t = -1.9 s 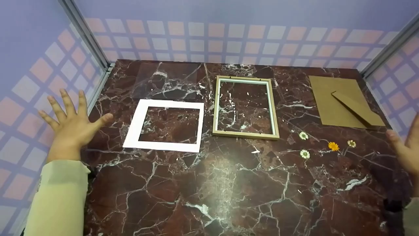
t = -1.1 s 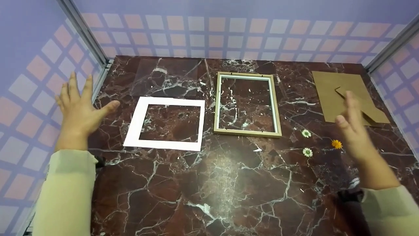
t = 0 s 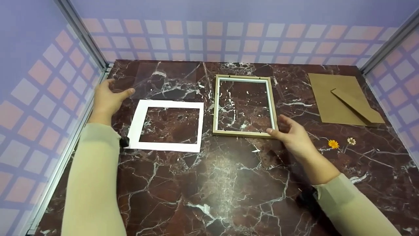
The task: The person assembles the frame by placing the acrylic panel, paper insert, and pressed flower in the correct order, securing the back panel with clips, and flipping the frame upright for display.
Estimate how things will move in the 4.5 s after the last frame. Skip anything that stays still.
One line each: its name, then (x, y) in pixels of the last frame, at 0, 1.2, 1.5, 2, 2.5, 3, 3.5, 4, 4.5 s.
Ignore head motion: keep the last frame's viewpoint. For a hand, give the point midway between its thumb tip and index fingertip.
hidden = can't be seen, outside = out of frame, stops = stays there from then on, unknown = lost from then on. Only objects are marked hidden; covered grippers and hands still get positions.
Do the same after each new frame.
clear acrylic panel: (168, 81) (168, 81) (168, 81) (168, 81) (165, 80) (163, 80) (163, 80) (161, 76) (170, 72)
left hand: (121, 81) (136, 90) (139, 91) (135, 91) (134, 85) (128, 76) (127, 78) (122, 77) (130, 74)

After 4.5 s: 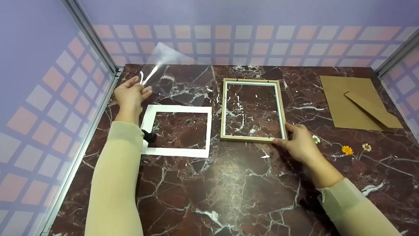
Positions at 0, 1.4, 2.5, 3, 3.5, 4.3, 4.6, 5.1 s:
clear acrylic panel: (178, 76) (231, 90) (249, 103) (250, 105) (251, 107) stops
left hand: (139, 79) (188, 75) (213, 74) (218, 75) (222, 75) (224, 80) (225, 82) (225, 90)

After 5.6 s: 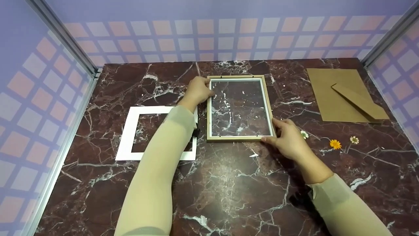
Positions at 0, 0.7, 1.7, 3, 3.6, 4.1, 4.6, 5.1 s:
white paper mat insert: (162, 132) (162, 132) (162, 132) (162, 132) (165, 134) (165, 127) (167, 128) (171, 138)
left hand: (210, 84) (199, 77) (151, 78) (128, 121) (130, 129) (124, 118) (127, 111) (129, 115)

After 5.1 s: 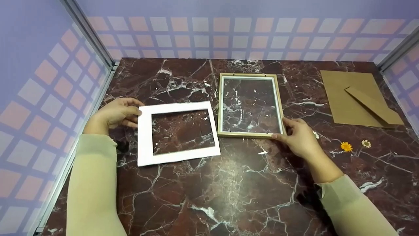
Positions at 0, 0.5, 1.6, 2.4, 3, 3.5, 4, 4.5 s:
white paper mat insert: (183, 131) (181, 129) (234, 95) (248, 90) (251, 99) stops
left hand: (143, 107) (141, 106) (187, 98) (211, 109) (222, 117) (220, 114) (220, 115) (219, 118)

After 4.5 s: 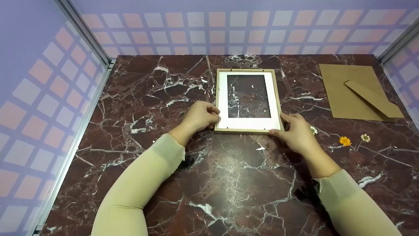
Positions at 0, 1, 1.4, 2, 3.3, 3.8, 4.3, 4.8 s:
small cream pressed flower with dark yellow center: (365, 138) (365, 138) (365, 138) (365, 138) (364, 137) (364, 134) (357, 120) (345, 109)
right hand: (274, 119) (273, 119) (295, 115) (365, 120) (365, 131) (367, 129) (358, 116) (347, 107)

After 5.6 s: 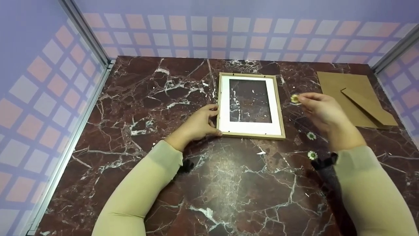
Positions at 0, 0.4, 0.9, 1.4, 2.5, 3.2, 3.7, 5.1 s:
small cream pressed flower with dark yellow center: (295, 99) (274, 86) (262, 81) (258, 88) (257, 91) stops
right hand: (295, 96) (273, 83) (261, 77) (257, 85) (260, 84) (285, 88) (323, 107) (346, 139)

